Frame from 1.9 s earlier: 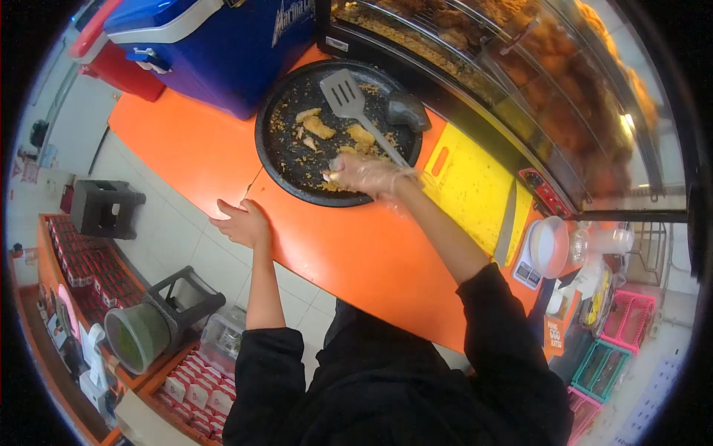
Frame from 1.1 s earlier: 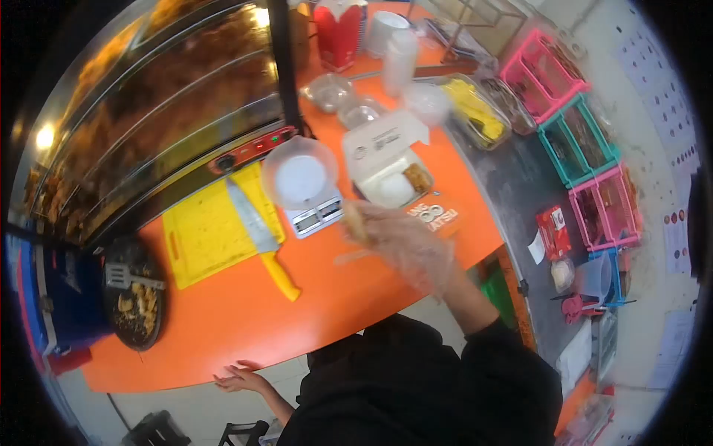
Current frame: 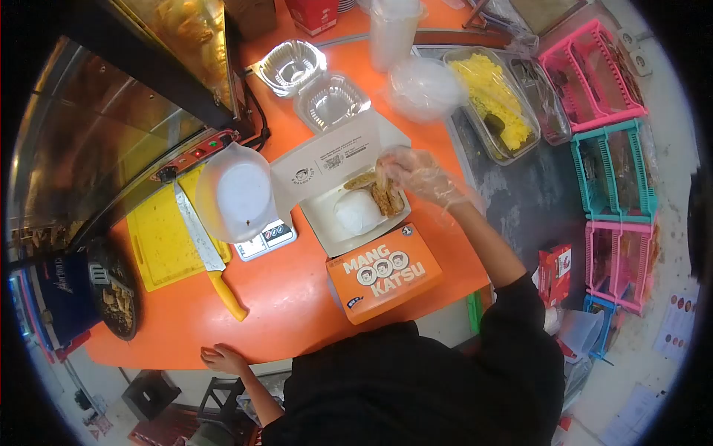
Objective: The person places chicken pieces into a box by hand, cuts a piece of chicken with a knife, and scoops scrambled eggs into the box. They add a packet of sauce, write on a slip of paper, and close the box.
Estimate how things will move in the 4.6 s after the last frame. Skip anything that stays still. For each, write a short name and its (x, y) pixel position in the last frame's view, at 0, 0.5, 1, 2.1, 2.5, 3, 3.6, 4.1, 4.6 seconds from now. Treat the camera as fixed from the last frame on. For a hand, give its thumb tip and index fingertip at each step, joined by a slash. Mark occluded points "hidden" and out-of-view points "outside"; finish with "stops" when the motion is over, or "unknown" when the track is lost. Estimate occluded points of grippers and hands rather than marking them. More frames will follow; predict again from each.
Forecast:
breaded chicken strip: (382, 176) (379, 175) (379, 175) (411, 202) (383, 180) (369, 173) (376, 180) (382, 174) (385, 173)
right hand: (390, 167)/(387, 165) (409, 195)/(396, 183) (394, 215)/(387, 200) (429, 201)/(432, 173) (387, 188)/(388, 192) (365, 183)/(372, 176) (381, 196)/(378, 185) (386, 183)/(386, 173) (405, 171)/(400, 171)

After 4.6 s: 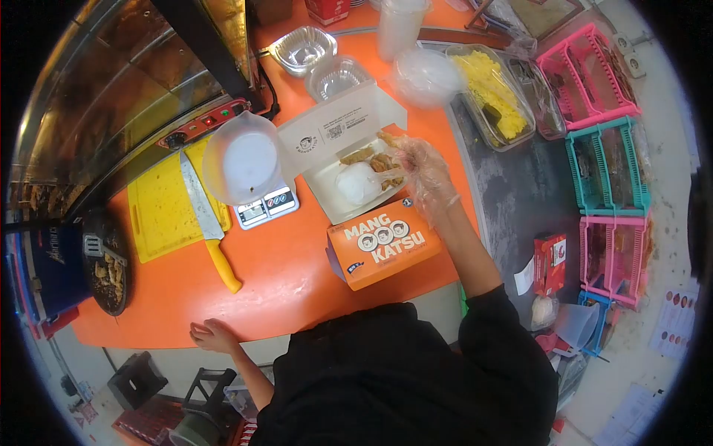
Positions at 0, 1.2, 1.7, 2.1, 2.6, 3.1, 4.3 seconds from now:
breaded chicken strip: (390, 140) (391, 149) (254, 219) (153, 285) (120, 277) (102, 280) hidden
left hand: (205, 318)/(192, 322) (204, 318)/(192, 322) (199, 329)/(187, 330) (132, 340)/(130, 346) (111, 325)/(108, 334) unknown
right hand: (409, 138)/(404, 138) (401, 143)/(401, 143) (344, 203)/(338, 162) (149, 302)/(151, 279) (121, 286)/(118, 275) (97, 279)/(102, 279) (79, 288)/(89, 288)

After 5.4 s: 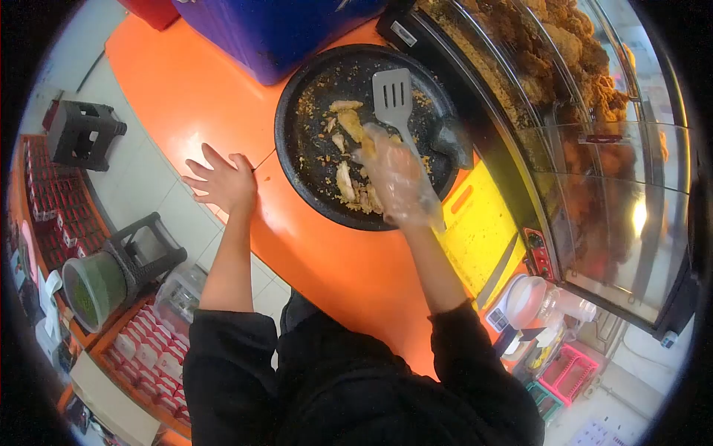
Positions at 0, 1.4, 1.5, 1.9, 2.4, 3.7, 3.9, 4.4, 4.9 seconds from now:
sliced chicken piece: hidden hidden hidden (486, 250) (484, 265) stops
yellow-handled knife: (491, 283) (491, 283) (491, 283) (491, 283) (485, 290) (468, 275) (470, 273) (467, 269) (485, 271)
right hand: (359, 158)/(372, 135) (346, 193)/(360, 169) (343, 199)/(357, 181) (486, 252)/(489, 242) (480, 305)/(497, 300) (484, 291)/(491, 285) (487, 288)/(490, 288) (483, 288)/(484, 285) (491, 294)/(502, 291)

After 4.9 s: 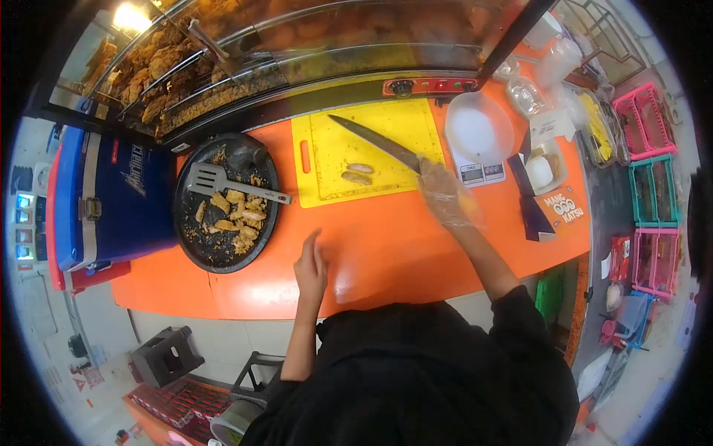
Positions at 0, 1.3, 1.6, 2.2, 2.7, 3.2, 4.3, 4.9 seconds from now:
sliced chicken piece: (356, 178) (422, 193) (553, 186) (579, 176) hidden hidden hidden hidden
small chicken offcut: (360, 168) (360, 168) (360, 168) (360, 168) (360, 168) (360, 168) (121, 207) hidden
left hand: (318, 243)/(316, 228) (281, 291)/(255, 291) (303, 288)/(274, 288) (319, 289)/(295, 286) (317, 294)/(296, 290) (435, 309)/(450, 296) (306, 334)/(304, 327) (247, 303)/(239, 289)
right hand: (418, 173)/(424, 158) (450, 203)/(450, 203) (552, 207)/(549, 201) (586, 173)/(583, 171) (554, 161)/(549, 154) (388, 158)/(378, 147) (135, 243)/(130, 208) (129, 138)/(132, 96)

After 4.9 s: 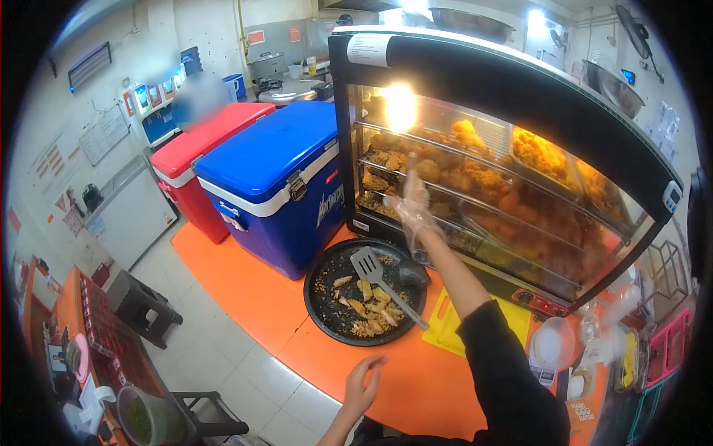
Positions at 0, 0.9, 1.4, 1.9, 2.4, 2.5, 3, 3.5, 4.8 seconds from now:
yellow-handled knife: (500, 340) (500, 340) (482, 344) stops
white paper order slip: (369, 49) (369, 49) (369, 49) (348, 38) (520, 282) (552, 355) (591, 370) (543, 444) (553, 440)
left hand: (378, 368)/(380, 355) (493, 321)/(476, 297) (474, 348)/(473, 330) (349, 43)/(338, 42) (511, 303)/(514, 285) (548, 384)/(554, 358) (590, 395)/(596, 374) (542, 445)/(546, 436) (620, 380)/(612, 385)
right hand: (391, 195)/(412, 173) (506, 376)/(517, 363) (486, 380)/(496, 365) (490, 432)/(496, 419) outside outside/(587, 443) (616, 394)/(614, 389) (572, 432)/(573, 429) (630, 372)/(631, 364)

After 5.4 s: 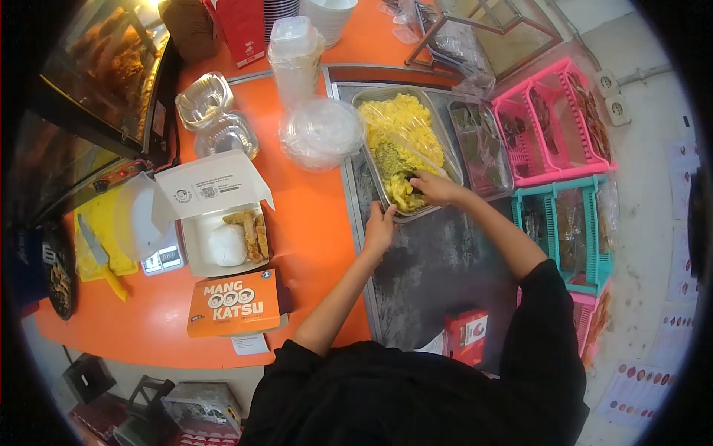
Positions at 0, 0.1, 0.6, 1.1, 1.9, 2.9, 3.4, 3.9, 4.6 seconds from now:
black measuring scoop: (414, 181) (405, 169) (396, 195) (410, 197) (195, 258) (396, 206) (408, 156) (397, 190) (398, 164)
left hand: (394, 201)/(386, 205) (394, 201)/(386, 203) (393, 202)/(384, 200) (388, 227)/(380, 217) (180, 392)/(175, 386) (182, 254)/(177, 242) (395, 244)/(386, 220) (402, 225)/(388, 201) (407, 227)/(388, 200)
right hand: (407, 185)/(407, 175) (408, 180)/(412, 172) (401, 202)/(407, 193) (425, 190)/(421, 202) (211, 274)/(204, 250) (405, 211)/(405, 201) (420, 170)/(411, 152) (408, 197)/(413, 190) (409, 177)/(411, 161)

